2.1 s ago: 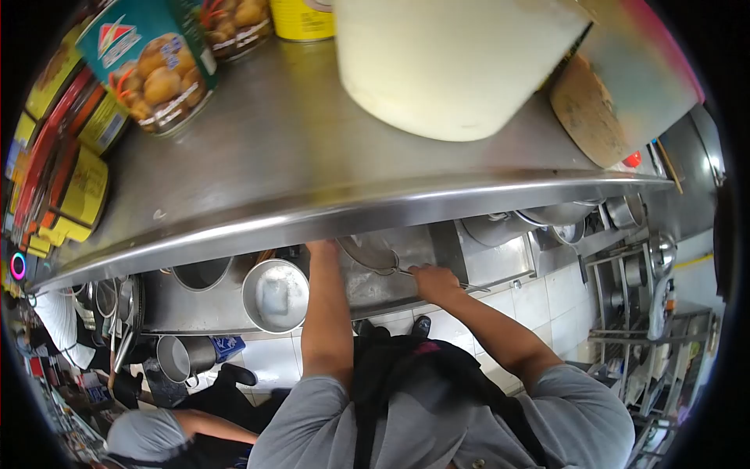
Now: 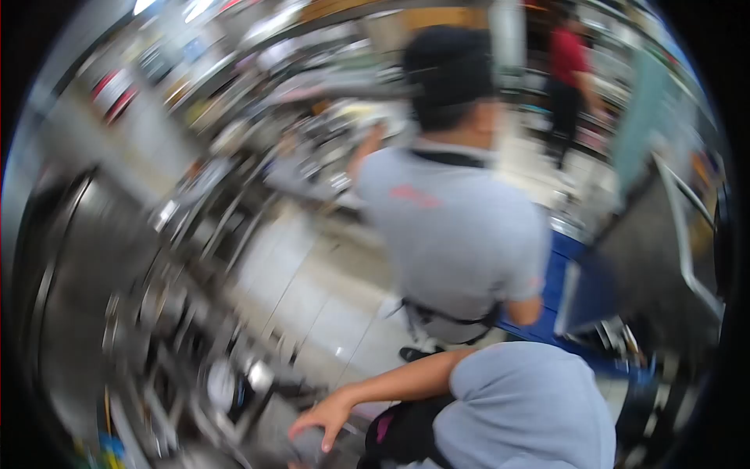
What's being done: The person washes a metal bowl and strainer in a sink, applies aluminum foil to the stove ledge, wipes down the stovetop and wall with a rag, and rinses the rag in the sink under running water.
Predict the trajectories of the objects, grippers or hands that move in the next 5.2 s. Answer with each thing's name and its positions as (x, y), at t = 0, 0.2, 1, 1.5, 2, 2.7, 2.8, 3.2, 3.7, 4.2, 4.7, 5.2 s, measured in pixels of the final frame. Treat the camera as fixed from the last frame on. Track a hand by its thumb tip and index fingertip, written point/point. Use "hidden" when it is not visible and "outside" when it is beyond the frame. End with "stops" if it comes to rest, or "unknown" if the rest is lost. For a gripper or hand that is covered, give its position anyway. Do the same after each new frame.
long-handled mesh strainer: hidden (288, 415) (276, 400) (100, 390) (125, 423) (131, 431) stops
grease-stained aluminum foil: hidden (141, 406) (141, 406) (141, 406) (141, 406) (141, 406) (141, 406) (141, 406) (141, 406) (141, 406) (141, 406) (152, 417)
left hand: (311, 462)/(294, 462) (303, 433)/(286, 428) (214, 384)/(214, 385) (63, 374)/(56, 387) (83, 403)/(78, 414) (150, 334)/(147, 336) (155, 329)/(154, 331) (135, 341)/(136, 343) (116, 367)/(117, 371) (117, 370)/(119, 371) (135, 413)/(138, 416) (148, 438)/(151, 442)
right hand: (321, 444)/(297, 433) (259, 426)/(270, 439) (322, 291)/(327, 293) (297, 280)/(300, 283) (329, 276)/(331, 276) (234, 243)/(236, 243) (224, 252)/(226, 253) (188, 265)/(191, 263) (114, 310)/(119, 314) (117, 320)/(125, 325) (121, 316)/(124, 320) (120, 314)/(123, 318)

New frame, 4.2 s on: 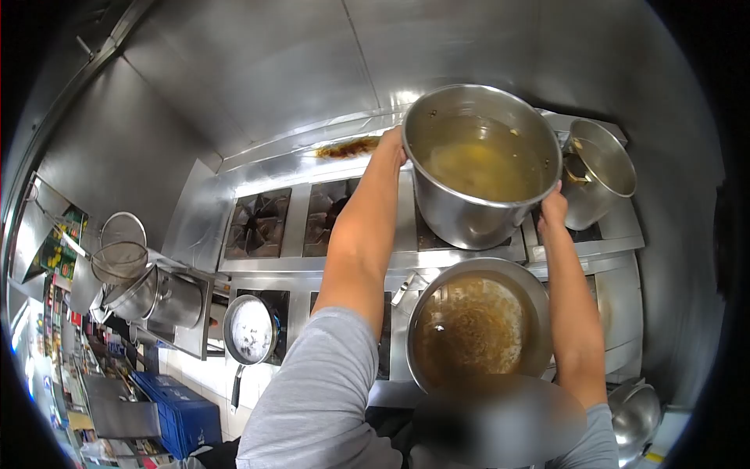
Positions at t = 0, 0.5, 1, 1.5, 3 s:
tall steel stockpot of yellow broth: (478, 162) (503, 173) (514, 185) (515, 188) (508, 189)
left hand: (413, 122)/(419, 125) (315, 140)/(317, 142) (300, 138)/(295, 139) (303, 135)/(302, 137) (300, 136)/(295, 136)
right hand: (557, 176)/(542, 189) (568, 189)/(560, 189) (572, 192)/(565, 190) (573, 196)/(566, 194) (575, 205)/(567, 203)

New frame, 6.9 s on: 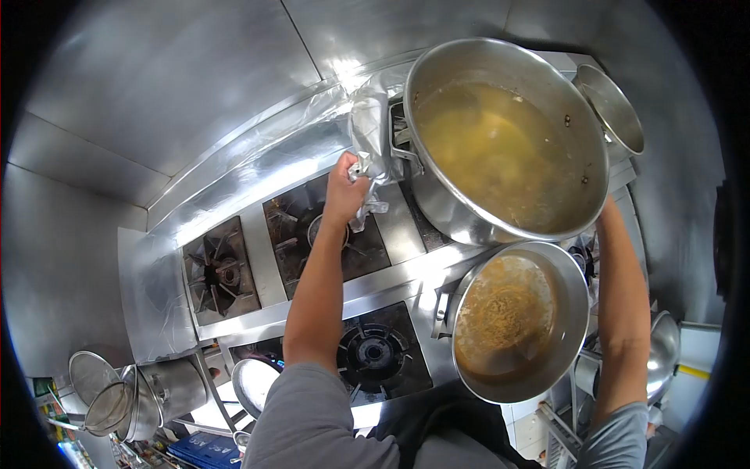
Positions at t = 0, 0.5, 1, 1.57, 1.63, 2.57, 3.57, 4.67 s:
grease-stained aluminum foil: (368, 158) (333, 232) (343, 173) (330, 212) (344, 276) hidden hidden hidden
left hand: (370, 179)/(374, 163) (314, 215)/(339, 204) (341, 172)/(329, 171) (344, 234)/(334, 215) (337, 279)/(326, 264) unknown

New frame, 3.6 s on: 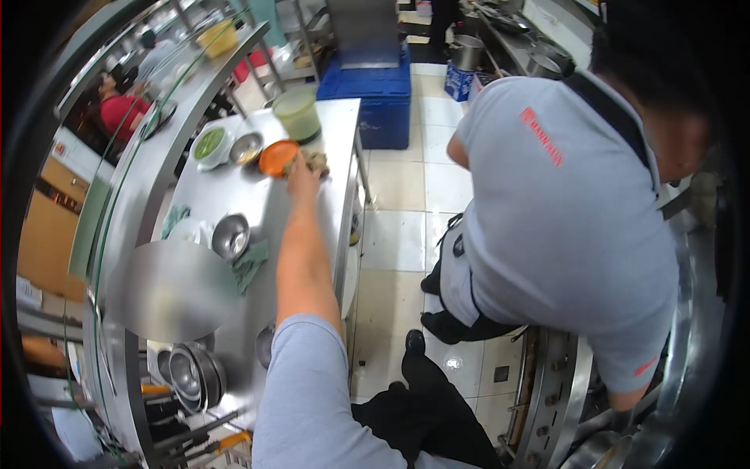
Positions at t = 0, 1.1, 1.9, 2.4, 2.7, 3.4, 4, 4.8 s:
long shiny aluminum foil sheet: (683, 348) (683, 348) (683, 348) (683, 348) (683, 348) (683, 348) (683, 348) (669, 336)
beige cloth rag: (312, 164) outside hidden (689, 291) (673, 249) (672, 330) (663, 335) (663, 335)
left hand: (312, 163)/(302, 153) (575, 462)/(582, 453) unknown
right hand: (524, 447)/(519, 450) outside unknown

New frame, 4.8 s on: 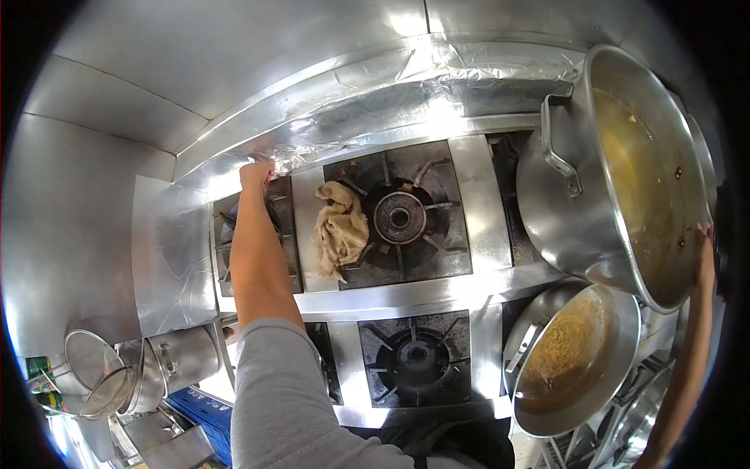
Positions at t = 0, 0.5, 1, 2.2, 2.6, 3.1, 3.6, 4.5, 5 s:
long shiny aluminum foil sheet: (357, 120) (356, 124) (342, 121) (406, 165) (397, 169) (379, 176) (364, 177) (395, 191) (399, 172)
left hand: (273, 162)/(270, 168) (276, 154)/(276, 158) (273, 138)/(271, 136) (298, 187)/(304, 166) (220, 144)/(233, 155) (221, 142)/(223, 152) (238, 124)/(232, 119) (389, 194)/(375, 191) (414, 57)/(389, 46)
right hand: (703, 222)/(706, 220) (700, 221)/(701, 216) (697, 216)/(695, 214) (418, 205)/(405, 196) (420, 213)/(411, 210) (399, 222)/(396, 220) (385, 226)/(381, 224) (399, 133)/(406, 135) (443, 85)/(447, 83)

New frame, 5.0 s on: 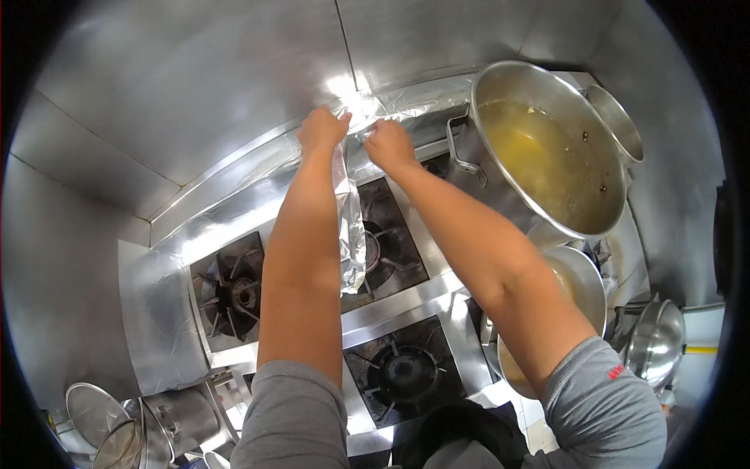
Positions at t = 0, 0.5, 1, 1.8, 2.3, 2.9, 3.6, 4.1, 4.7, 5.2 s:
long shiny aluminum foil sheet: (349, 211) (353, 215) (352, 215) (347, 202) (296, 213) (308, 229) (307, 238) (301, 262) (384, 338) (350, 390)
left hand: (348, 114)/(327, 108) (340, 111)/(339, 106) (340, 112)/(343, 110) (347, 115)/(348, 119) (361, 157)/(364, 157) (368, 190)/(353, 174) (351, 189)/(353, 187) (348, 221)/(345, 213) (356, 325)/(351, 319) (305, 411)/(304, 408)
right hand: (372, 132)/(375, 130) (375, 110)/(370, 102) (377, 110)/(365, 98) (376, 107)/(368, 97) (371, 100)/(379, 98) (379, 130)/(378, 126) (378, 117)/(364, 104) (379, 120)/(363, 102) (384, 167)/(391, 154) (363, 363)/(334, 317)

